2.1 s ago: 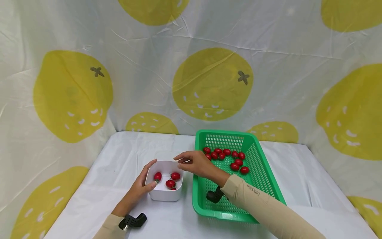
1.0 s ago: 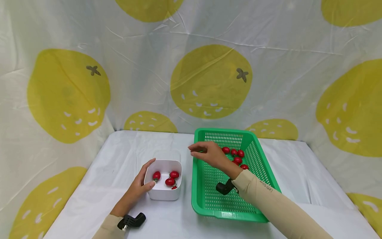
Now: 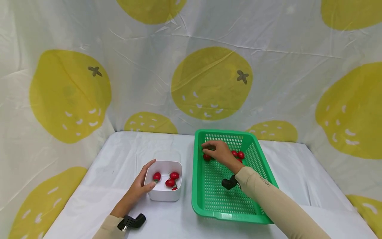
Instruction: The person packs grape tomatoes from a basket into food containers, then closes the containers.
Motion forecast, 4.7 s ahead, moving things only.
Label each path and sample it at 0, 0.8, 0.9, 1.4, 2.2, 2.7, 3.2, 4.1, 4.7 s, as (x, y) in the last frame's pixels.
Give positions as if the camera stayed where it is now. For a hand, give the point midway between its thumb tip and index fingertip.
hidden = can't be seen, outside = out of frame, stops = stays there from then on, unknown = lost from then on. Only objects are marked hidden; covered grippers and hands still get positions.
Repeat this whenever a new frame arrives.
red grape tomato: (207, 157) (207, 157) (207, 157) (204, 159) (205, 159) (205, 154) (205, 153) (197, 150) (181, 158)
right hand: (207, 149) (208, 155) (208, 155) (207, 160) (207, 160) (208, 153) (207, 154) (199, 151) (183, 157)

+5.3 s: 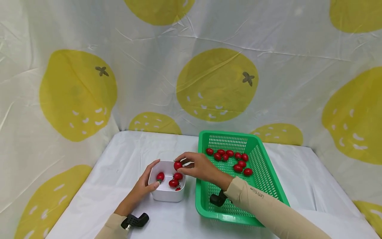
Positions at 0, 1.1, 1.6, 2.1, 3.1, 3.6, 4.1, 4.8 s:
red grape tomato: (178, 166) (177, 178) (180, 184) stops
right hand: (180, 167) (179, 172) (180, 172) (181, 169) (201, 158) (209, 151) (214, 149) (217, 153)

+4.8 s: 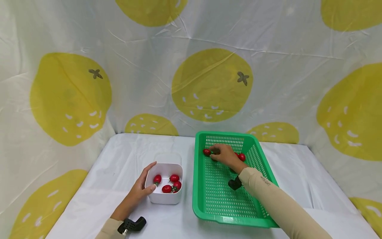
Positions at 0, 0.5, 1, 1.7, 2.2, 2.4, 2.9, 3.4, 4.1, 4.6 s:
red grape tomato: (214, 157) (214, 157) (211, 159) (211, 157) (211, 152) (212, 151) (210, 151) (205, 149) (191, 152) (178, 160)
right hand: (214, 153) (216, 157) (214, 161) (214, 158) (214, 152) (214, 152) (212, 150) (207, 149) (193, 153) (181, 162)

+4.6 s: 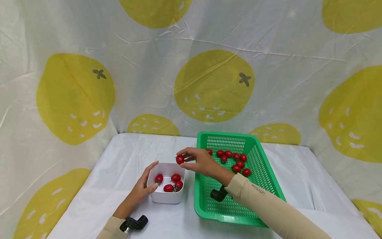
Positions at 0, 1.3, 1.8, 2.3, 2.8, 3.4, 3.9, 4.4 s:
red grape tomato: (180, 159) (166, 183) stops
right hand: (182, 161) (175, 166) (175, 167) (174, 166) (178, 160) (194, 149) (203, 144) (208, 144)

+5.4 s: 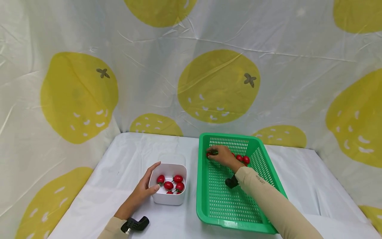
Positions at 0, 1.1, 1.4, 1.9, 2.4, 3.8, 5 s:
red grape tomato: (209, 155) (210, 155) (212, 153) (211, 151) (207, 150) (178, 163) (162, 190)
right hand: (212, 155) (212, 157) (213, 154) (213, 153) (209, 151) (179, 164) (172, 175)

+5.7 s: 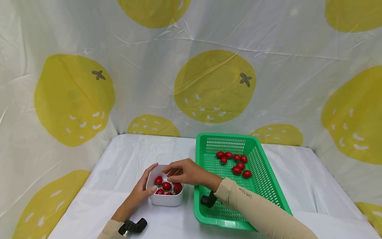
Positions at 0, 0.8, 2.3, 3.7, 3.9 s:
right hand: (169, 177) (169, 174) (209, 154) (224, 157) (223, 160)

